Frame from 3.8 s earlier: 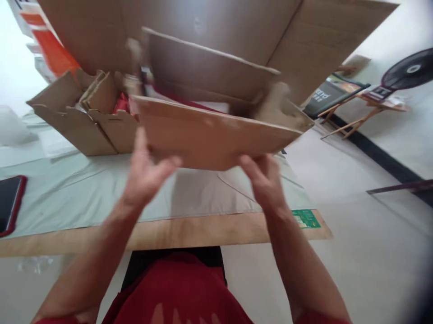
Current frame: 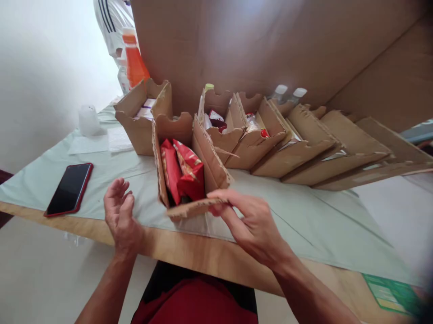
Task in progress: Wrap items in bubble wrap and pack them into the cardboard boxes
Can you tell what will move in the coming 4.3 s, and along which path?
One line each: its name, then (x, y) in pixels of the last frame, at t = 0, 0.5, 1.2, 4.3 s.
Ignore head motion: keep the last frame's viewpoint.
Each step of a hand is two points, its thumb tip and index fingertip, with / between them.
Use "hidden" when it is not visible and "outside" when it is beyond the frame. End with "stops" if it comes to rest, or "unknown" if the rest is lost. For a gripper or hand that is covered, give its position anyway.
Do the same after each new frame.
cardboard box with red snack bags: (186, 169) (225, 201) (272, 183) (258, 181)
clear crinkled plastic film: (76, 239) (76, 239) (76, 239) (99, 313)
left hand: (130, 193)/(118, 179) (176, 222)/(167, 195) (235, 253)/(226, 208) unknown
right hand: (217, 203)/(205, 203) (303, 242)/(298, 204) (292, 212)/(302, 204) (138, 296)/(136, 288)

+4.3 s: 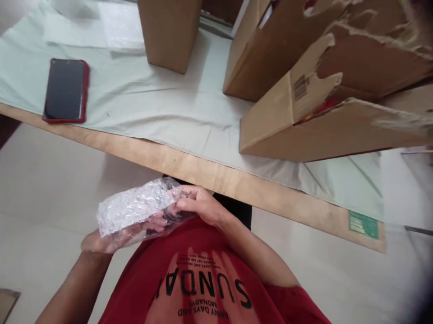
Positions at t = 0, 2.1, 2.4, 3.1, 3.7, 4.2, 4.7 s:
clear crinkled plastic film: (139, 212) (227, 162) (216, 190) (221, 195) (205, 206) (201, 198) (200, 206)
right hand: (179, 202)/(169, 199) (239, 181)/(230, 183) (236, 185)/(224, 181) (219, 199)/(214, 212) (221, 230)/(215, 188) (199, 195)/(195, 202) (205, 205)/(196, 210)

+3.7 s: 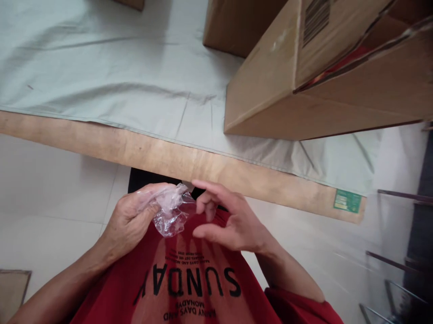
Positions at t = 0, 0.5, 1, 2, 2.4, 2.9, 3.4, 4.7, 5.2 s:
clear crinkled plastic film: (169, 207) (167, 191) (165, 197) (176, 189) (175, 192) (177, 194) (152, 197) (97, 173) (97, 173)
left hand: (166, 197)/(176, 194) (163, 207)/(173, 180) (171, 198)/(169, 210) (185, 200)/(184, 208) (186, 208)/(185, 213) (191, 215)/(187, 217) (156, 212)/(151, 214) (112, 203)/(112, 202) unknown
right hand: (187, 232)/(185, 181) (167, 190)/(166, 195) (172, 203)/(162, 209) (179, 192)/(188, 197) (182, 198)/(180, 201) (187, 200)/(177, 204) (163, 208)/(151, 215) unknown

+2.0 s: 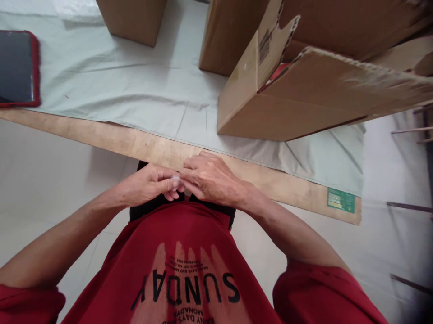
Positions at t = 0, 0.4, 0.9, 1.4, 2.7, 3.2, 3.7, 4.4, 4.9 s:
cardboard box with red snack bags: (308, 76) (308, 76) (308, 76) (308, 76) (308, 76) (308, 76) (308, 76) (244, 95) (218, 108)
clear crinkled plastic film: (177, 183) (175, 184) (177, 186) (155, 189) (104, 175) (104, 175) hidden hidden hidden
left hand: (184, 183)/(183, 193) (184, 187)/(184, 196) (188, 191)/(185, 197) (159, 192)/(154, 195) (115, 202)/(115, 202) unknown
right hand: (179, 177)/(187, 185) (181, 182)/(180, 186) (186, 181)/(176, 186) (165, 186)/(155, 193) unknown

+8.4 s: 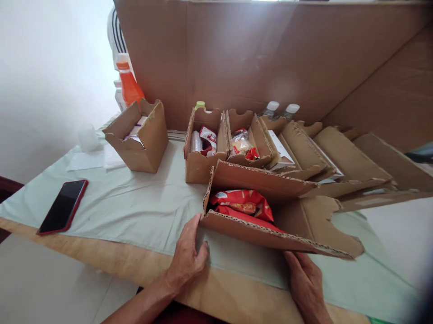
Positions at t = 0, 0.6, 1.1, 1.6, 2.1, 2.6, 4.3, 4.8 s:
cardboard box with red snack bags: (257, 212) (256, 215) (253, 214) (258, 214) (248, 215) (247, 210) (240, 205) (240, 205)
bubble wrap sheet: (114, 157) (114, 157) (114, 157) (114, 157) (114, 157) (114, 157) (112, 151) (41, 187)
left hand: (200, 241)/(199, 216) (196, 241)/(190, 222) (197, 241)/(192, 225) (196, 243)/(194, 225) (194, 241)/(190, 216) (195, 242)/(192, 219) (119, 155)/(116, 154) (14, 193)/(43, 190)
right hand: (283, 248)/(277, 247) (280, 253)/(272, 254) (278, 253)/(271, 252) (277, 250)/(271, 252) (273, 248)/(272, 253) (284, 154)/(272, 153) unknown

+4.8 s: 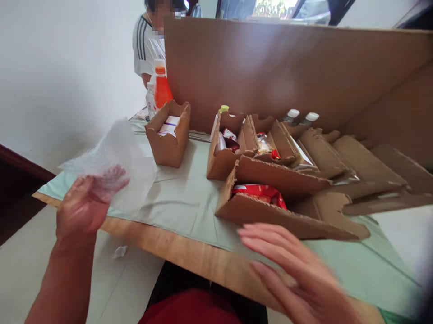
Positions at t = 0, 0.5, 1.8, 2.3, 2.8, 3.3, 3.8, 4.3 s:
bubble wrap sheet: (112, 169) (193, 312) (229, 252) (224, 255) (221, 256) (220, 255) (225, 253) (220, 246)
left hand: (96, 171)/(110, 172) (168, 252)/(169, 262) (211, 228)/(210, 226) (198, 222)/(195, 213) (215, 251)/(221, 228) (194, 300)/(212, 258) (198, 251)/(193, 255) (200, 235)/(190, 227)
right hand: (257, 258)/(243, 235) (228, 298)/(212, 267) (278, 266)/(274, 233) (260, 250)/(265, 235) (224, 252)/(225, 231) (253, 307)/(242, 285) (256, 267)/(253, 271) (247, 248)/(248, 243)

